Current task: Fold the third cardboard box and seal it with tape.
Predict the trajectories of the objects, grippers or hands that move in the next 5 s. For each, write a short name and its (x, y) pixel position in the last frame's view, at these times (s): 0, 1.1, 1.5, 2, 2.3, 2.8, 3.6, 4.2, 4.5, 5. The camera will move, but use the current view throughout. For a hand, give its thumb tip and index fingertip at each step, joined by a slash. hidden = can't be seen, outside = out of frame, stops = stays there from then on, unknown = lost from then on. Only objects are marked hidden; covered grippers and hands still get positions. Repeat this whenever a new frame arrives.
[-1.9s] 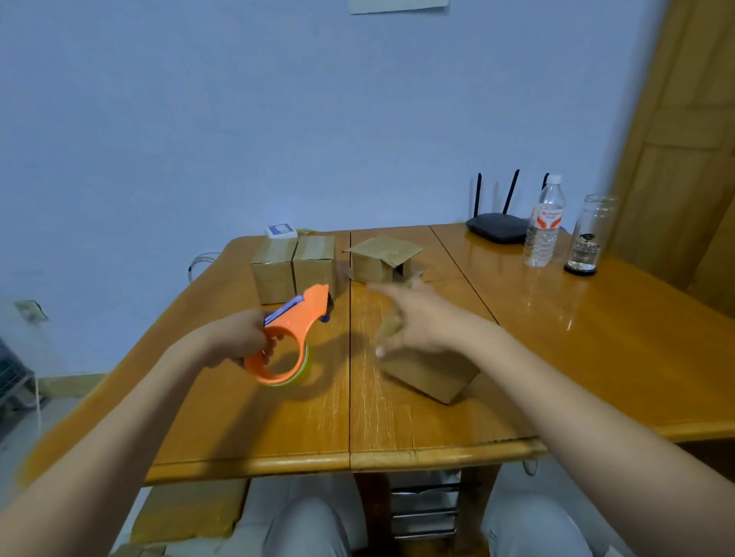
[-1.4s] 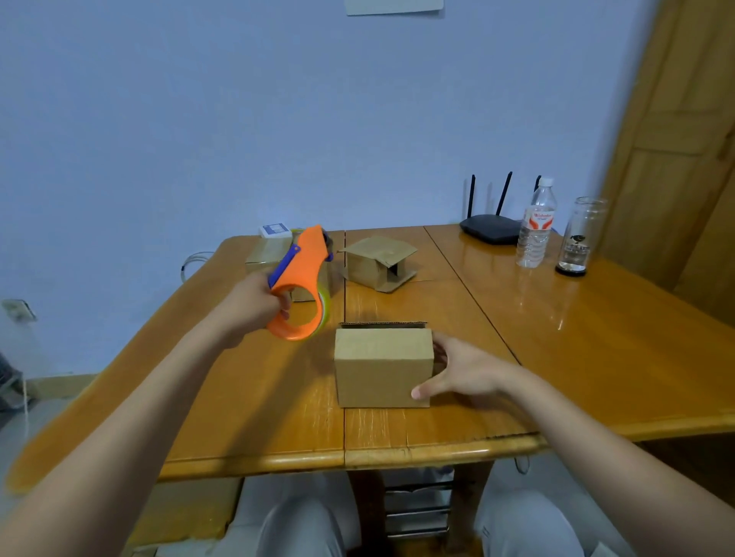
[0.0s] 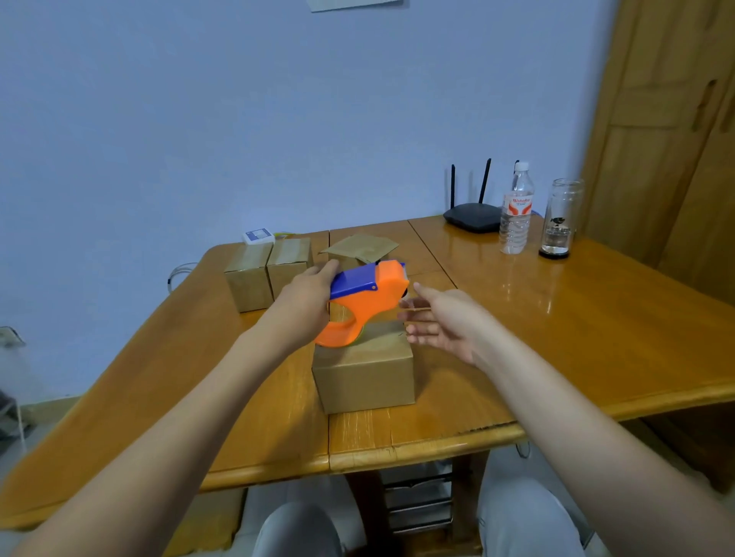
orange and blue tape dispenser: (361, 301) (334, 298) (349, 305) (347, 306) (349, 309) (356, 310) (349, 309) (358, 309) stops
left hand: (318, 295)/(342, 276) (290, 277)/(315, 268) (300, 291)/(326, 279) (302, 293)/(327, 283) (305, 292)/(330, 280) (312, 290)/(337, 279) (305, 297)/(332, 286) (313, 291)/(341, 282) stops
right hand: (410, 286)/(399, 305) (373, 370)/(385, 312) (386, 320)/(384, 312) (401, 299)/(397, 312) (389, 313)/(387, 321) (405, 319)/(399, 320) (427, 321)/(424, 329) (416, 350)/(414, 350) (423, 348)/(418, 350) (425, 353)/(417, 350)

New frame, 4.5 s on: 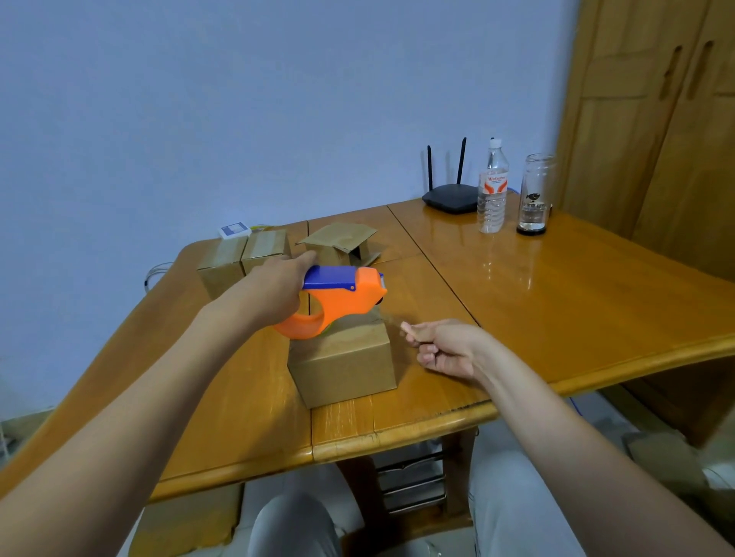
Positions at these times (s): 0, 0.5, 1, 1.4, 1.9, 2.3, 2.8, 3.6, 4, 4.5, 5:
orange and blue tape dispenser: (333, 299) (332, 302) (334, 304) (333, 304) (335, 303) (334, 303) (333, 308) (322, 309) (282, 326) (287, 331) (285, 334)
left hand: (288, 282)/(317, 269) (286, 283)/(314, 273) (287, 282)/(315, 272) (286, 281)/(313, 272) (289, 279)/(319, 267) (290, 282)/(319, 269) (287, 279)/(313, 261) (281, 288)/(302, 274) (233, 308)/(259, 299) (245, 314)/(266, 297) (245, 320)/(265, 303)
right hand: (402, 333)/(398, 336) (405, 338)/(397, 336) (386, 334)/(391, 348) (390, 351)/(396, 355) (406, 352)/(397, 371) (358, 363)/(366, 302) (346, 362)/(349, 310) (352, 364)/(354, 307) (353, 366)/(355, 311) (336, 362)/(343, 287) (315, 374)/(336, 302)

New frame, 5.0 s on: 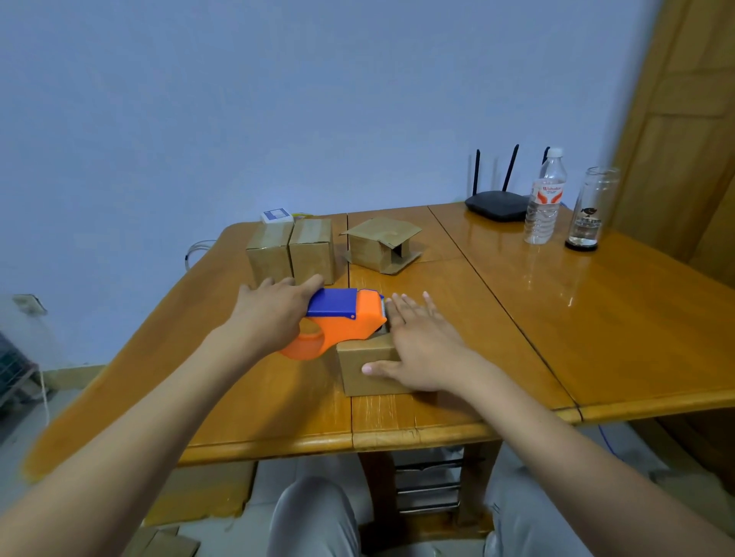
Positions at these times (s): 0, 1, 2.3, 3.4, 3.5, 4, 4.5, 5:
orange and blue tape dispenser: (334, 320) (291, 332) (304, 349) (262, 356) (264, 357) (272, 356) (296, 363) (300, 361)
small brown cardboard box: (385, 358) (385, 353) (399, 349) (429, 341) (431, 342) (430, 347) stops
left hand: (297, 302)/(318, 288) (259, 316)/(274, 306) (278, 353)/(289, 333) (238, 360)/(243, 345) (238, 356)/(247, 342) (244, 351)/(261, 338) (283, 347)/(298, 327) (282, 349)/(298, 327)
right hand: (361, 364)/(385, 296) (365, 360)/(375, 294) (332, 359)/(348, 300) (364, 342)/(355, 300) (366, 341)/(355, 305) (372, 369)/(356, 328) (376, 373)/(349, 327) (380, 374)/(374, 344)

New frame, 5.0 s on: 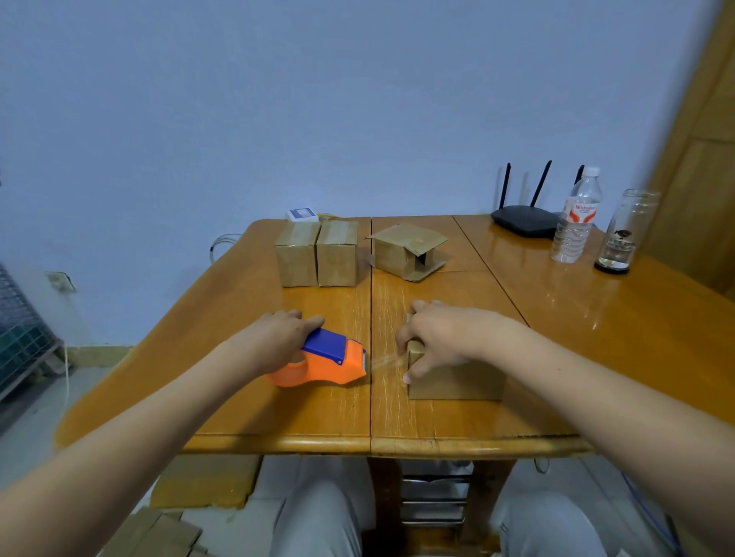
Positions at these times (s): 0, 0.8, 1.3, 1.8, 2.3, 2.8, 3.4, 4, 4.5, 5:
orange and blue tape dispenser: (322, 359) (311, 325) (311, 327) (318, 313) (338, 321) (349, 318) (356, 298) (392, 283) (311, 305) (327, 334)
small brown cardboard box: (456, 361) (459, 361) (464, 357) (431, 347) (443, 355) (442, 367) (442, 363) (441, 364) (439, 366) (431, 359)
left hand: (305, 346)/(323, 326) (276, 313)/(301, 309) (278, 318)/(303, 310) (283, 305)/(307, 298) (306, 314)/(331, 305) (315, 298)/(344, 293) (342, 257)/(368, 259) (393, 252)/(393, 249) (284, 300)/(290, 308) (307, 353)/(305, 346)
right hand: (403, 380)/(397, 350) (400, 376)/(382, 332) (413, 349)/(403, 320) (423, 328)/(420, 277) (436, 343)/(431, 310) (408, 348)/(405, 299) (407, 352)/(435, 307) (403, 352)/(432, 297) (402, 347)/(393, 305) (392, 331)/(399, 304)

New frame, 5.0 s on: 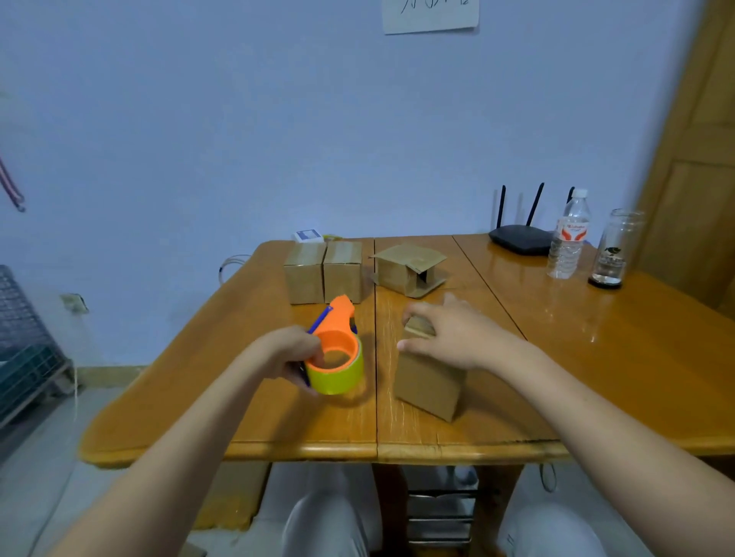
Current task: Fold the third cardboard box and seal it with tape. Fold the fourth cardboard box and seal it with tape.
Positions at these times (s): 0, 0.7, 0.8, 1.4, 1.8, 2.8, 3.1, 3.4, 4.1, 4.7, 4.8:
orange and blue tape dispenser: (334, 348) (368, 377) (370, 386) stops
small brown cardboard box: (432, 368) (430, 282) (418, 278) (398, 267) (383, 238) (339, 263) (340, 263) (349, 268) stops
small brown cardboard box with loose flaps: (409, 269) (409, 269) (409, 269) (409, 269) (409, 269) (409, 269) (409, 269) (382, 223) (432, 217) (517, 275) (515, 285)
taped brown cardboard box: (343, 270) (343, 270) (343, 270) (343, 270) (340, 259) (307, 266) stops
taped brown cardboard box: (304, 273) (304, 273) (304, 273) (304, 273) (304, 273) (271, 268) stops
left hand: (316, 364)/(314, 358) (354, 362)/(339, 361) (366, 314)/(355, 317) (374, 269)/(373, 264) (368, 267)/(363, 250) (327, 256)/(317, 253) (332, 258)/(318, 249) (380, 241)/(375, 230) (437, 262)/(425, 240) (443, 303)/(445, 289) (445, 303)/(446, 293)
right hand: (395, 341)/(401, 317) (415, 275)/(445, 265) (408, 271)/(440, 263) (380, 277)/(398, 254) (371, 260)/(395, 238) (335, 285)/(342, 256) (352, 277)/(348, 240) (432, 250)/(448, 241) (436, 242)/(437, 243) (471, 246)/(485, 231) (475, 267)/(491, 250)

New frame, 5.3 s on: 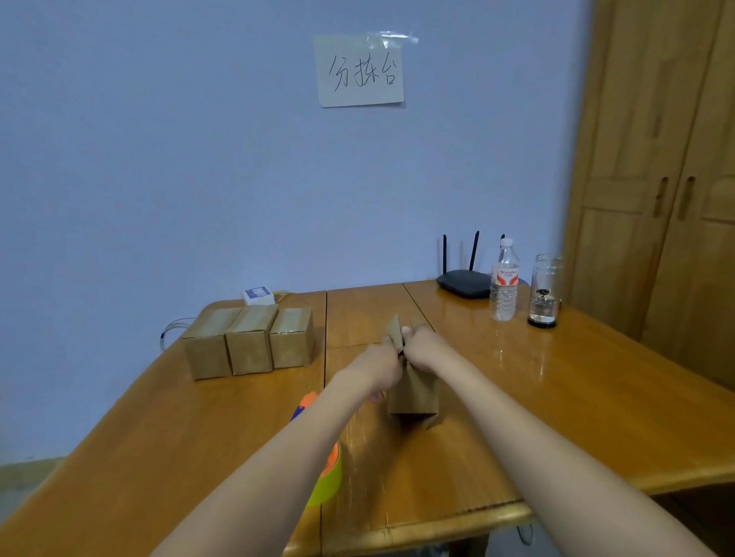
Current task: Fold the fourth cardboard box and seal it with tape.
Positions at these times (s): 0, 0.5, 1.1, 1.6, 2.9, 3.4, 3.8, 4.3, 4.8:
orange and blue tape dispenser: (326, 465) (326, 465) (326, 465) (313, 450) (325, 322) (358, 350) (367, 355) (382, 365) (377, 363)
small brown cardboard box with loose flaps: (412, 381) (411, 390) (419, 393) (421, 388) (375, 420) (377, 426) stops
left hand: (395, 357)/(389, 337) (393, 374)/(382, 339) (408, 397)/(402, 354) (296, 441)/(273, 425) (313, 322)/(317, 307) (328, 357)/(340, 333) (335, 353)/(353, 337) (355, 347)/(378, 339) (354, 351)/(375, 339)
right hand: (407, 331)/(420, 324) (383, 332)/(410, 338) (399, 351)/(413, 343) (393, 384)/(430, 341) (378, 421)/(348, 379) (366, 430)/(355, 389) (431, 326)/(420, 349) (427, 361)/(427, 368) (426, 372)/(421, 372)

